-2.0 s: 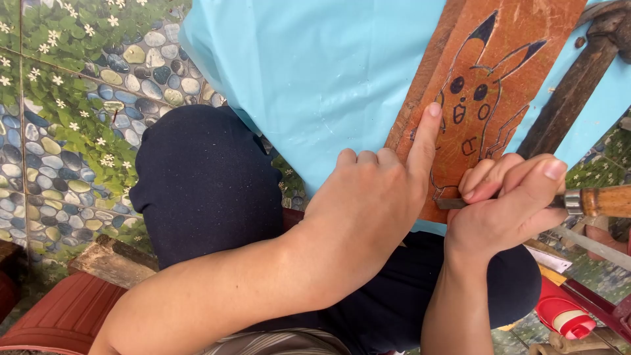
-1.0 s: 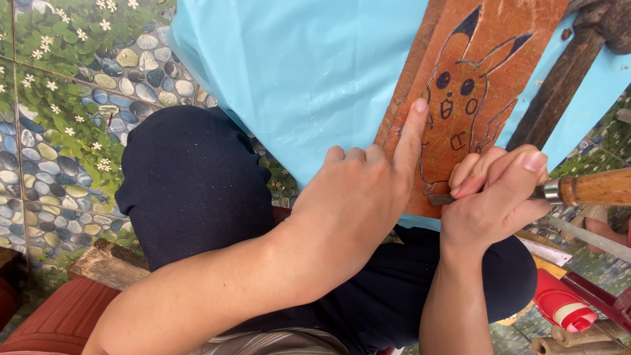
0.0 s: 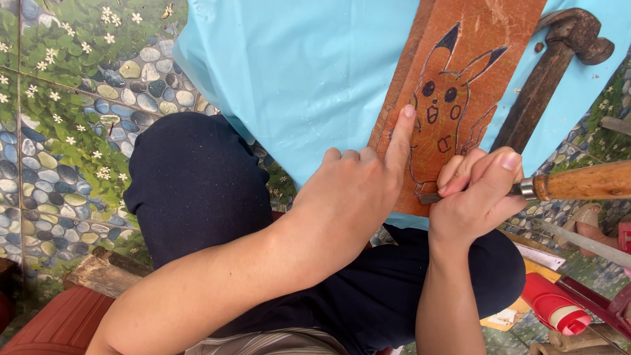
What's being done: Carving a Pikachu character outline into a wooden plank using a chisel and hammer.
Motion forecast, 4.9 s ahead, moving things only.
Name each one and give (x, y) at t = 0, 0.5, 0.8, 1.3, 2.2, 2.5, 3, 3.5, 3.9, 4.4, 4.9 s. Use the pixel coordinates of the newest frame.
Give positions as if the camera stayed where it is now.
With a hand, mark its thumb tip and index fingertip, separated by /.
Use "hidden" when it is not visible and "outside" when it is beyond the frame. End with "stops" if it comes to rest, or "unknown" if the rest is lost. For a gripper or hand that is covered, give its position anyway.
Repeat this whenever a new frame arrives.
wooden-handled chisel: (530, 187) (536, 183) (541, 183) (547, 182) (588, 227) (527, 247) (368, 273) (385, 220) (406, 230) (398, 206) outside
claw hammer: (534, 97) (534, 97) (534, 97) (534, 97) (534, 97) (534, 97) (512, 97) (545, 100) outside (605, 162) (574, 161)
left hand: (357, 189)/(397, 104) (364, 177)/(399, 101) (359, 182)/(402, 100) (359, 182)/(398, 104) (430, 219)/(415, 110) outside unknown
right hand: (513, 156)/(477, 186) (520, 150)/(483, 178) (524, 150)/(487, 180) (528, 148)/(491, 179) (598, 204)/(517, 216) (436, 232)/(424, 254) (486, 169)/(530, 170) (570, 174)/(532, 193) outside outside/(591, 242) (602, 224)/(553, 254)

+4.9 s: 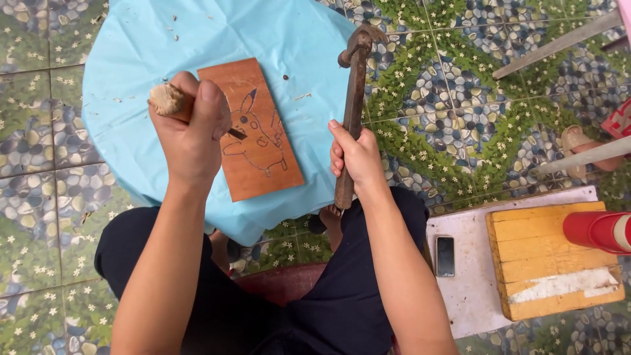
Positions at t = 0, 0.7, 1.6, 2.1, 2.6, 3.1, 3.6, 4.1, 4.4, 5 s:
wooden-handled chisel: (195, 114) (179, 100) (242, 133) (263, 176) (194, 127) (202, 157) (195, 154) (165, 150) (167, 159) (171, 143)
claw hammer: (353, 106) (359, 102) (369, 100) (405, 106) (358, 118) (327, 117) (332, 110) (352, 110) (350, 115) (311, 98)
wooden plank with Pikachu drawing: (252, 128) (252, 128) (276, 96) (310, 123) (229, 120) (234, 131) (225, 132) (215, 132) stops
left hand: (206, 82)/(206, 117) (196, 76)/(197, 81) (268, 137)/(248, 109) (286, 169)/(274, 158) (218, 121)/(206, 140) (218, 151)/(212, 147) (215, 147)/(208, 154) (194, 144)/(186, 147) (192, 153)/(187, 151) (190, 140)/(190, 141)
right hand: (330, 117)/(337, 144) (327, 119)/(331, 129) (327, 116)/(330, 123) (370, 114)/(367, 117) (326, 127)/(328, 140) (289, 130)/(296, 141) (288, 122)/(295, 139) (310, 128)/(314, 141) (317, 130)/(317, 143) (277, 109)/(277, 117)

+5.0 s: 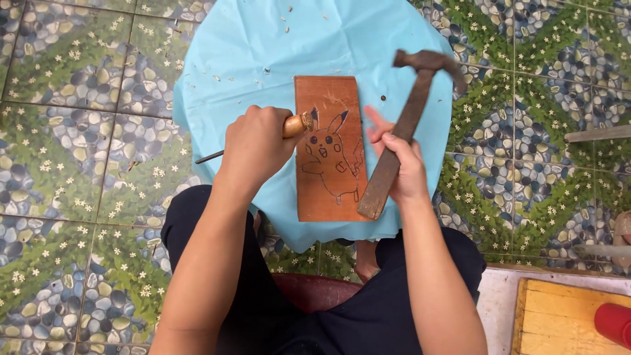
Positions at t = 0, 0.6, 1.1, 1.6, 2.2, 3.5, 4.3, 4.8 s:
wooden-handled chisel: (270, 133) (284, 142) (307, 138) (327, 144) (316, 158) (294, 168) (312, 163) (304, 158)
claw hammer: (407, 123) (494, 163) (441, 159) (444, 160) (447, 169) (427, 183) (355, 246) (304, 265)
left hand: (288, 136)/(286, 136) (328, 122)/(292, 150) (351, 127)/(333, 160) (367, 137)/(345, 166) (346, 135)/(333, 174) (310, 140)/(306, 179) (328, 145)/(330, 173) (318, 139)/(327, 150)
right hand: (386, 132)/(381, 139) (445, 186)/(441, 175) (425, 178)/(412, 186) (420, 180)/(413, 195) (418, 185)/(417, 200) (393, 206)/(393, 227) (327, 296)/(333, 310) (295, 303)/(300, 302)

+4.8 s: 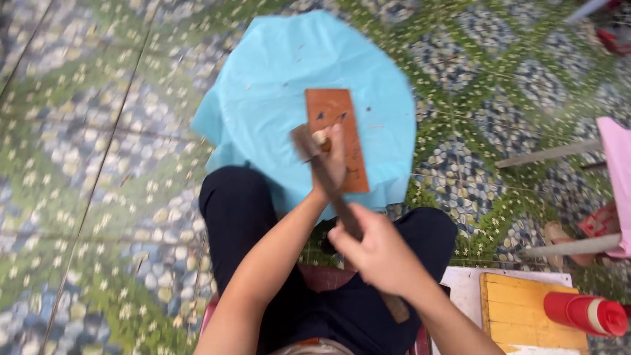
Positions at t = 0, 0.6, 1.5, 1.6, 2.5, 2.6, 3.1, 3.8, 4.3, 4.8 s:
wooden-handled chisel: (323, 144) (324, 151) (325, 135) (325, 136) (335, 141) (339, 142) (337, 138) (343, 145) (290, 119) (276, 161)
claw hammer: (340, 205) (444, 150) (443, 159) (445, 160) (410, 161) (407, 167) (423, 180) (362, 189) (418, 140) (371, 159)
wooden plank with Pikachu drawing: (336, 140) (336, 140) (336, 140) (336, 140) (336, 140) (336, 140) (336, 140) (336, 140) (336, 140) (317, 146)
left hand: (336, 128)/(341, 138) (335, 127)/(328, 156) (341, 112)/(334, 144) (341, 114)/(334, 145) (356, 122)/(342, 152) (360, 123)/(342, 153) (355, 126)/(346, 149) (363, 121)/(347, 149) (307, 90)/(293, 126) (293, 163)/(289, 155)
right hand: (335, 235)/(337, 238) (422, 161)/(421, 190) (431, 162)/(431, 173) (432, 163)/(432, 172) (385, 187)/(389, 203) (385, 195)/(391, 211) (397, 220)/(397, 220) (355, 222)/(361, 234) (399, 147)/(401, 158) (356, 167)/(352, 169)

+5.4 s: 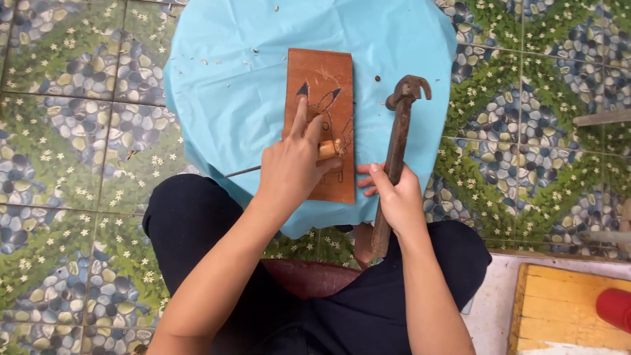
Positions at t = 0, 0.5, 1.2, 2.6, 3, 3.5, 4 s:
wooden-handled chisel: (296, 158) (301, 152) (319, 140) (314, 177) (319, 213) (313, 207) (321, 210)
claw hammer: (394, 158) (407, 157) (408, 153) (395, 145) (401, 147) (403, 150) (404, 152)
left hand: (330, 164)/(314, 120) (345, 168)/(326, 124) (347, 150)/(347, 122) (357, 195)/(327, 190) (354, 205)/(321, 230) (346, 201)/(316, 226) (355, 199)/(319, 224)
right hand: (373, 164)/(373, 173) (375, 158)/(373, 168) (383, 156)/(377, 163) stops

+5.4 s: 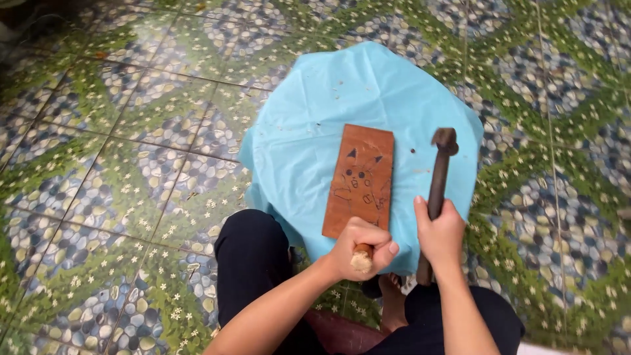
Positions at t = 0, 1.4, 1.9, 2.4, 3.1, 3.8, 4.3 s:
wooden-handled chisel: (365, 247) (366, 238) (366, 241) (365, 238) (352, 226) (354, 252) (365, 257)
claw hammer: (436, 195) (409, 179) (409, 179) (409, 179) (419, 185) (442, 220) outside
left hand: (397, 241)/(361, 258) (397, 235)/(363, 252) (397, 237)/(363, 253) (397, 232)/(362, 249) (385, 217)/(350, 237) (384, 240)/(353, 259) (390, 252)/(364, 264)

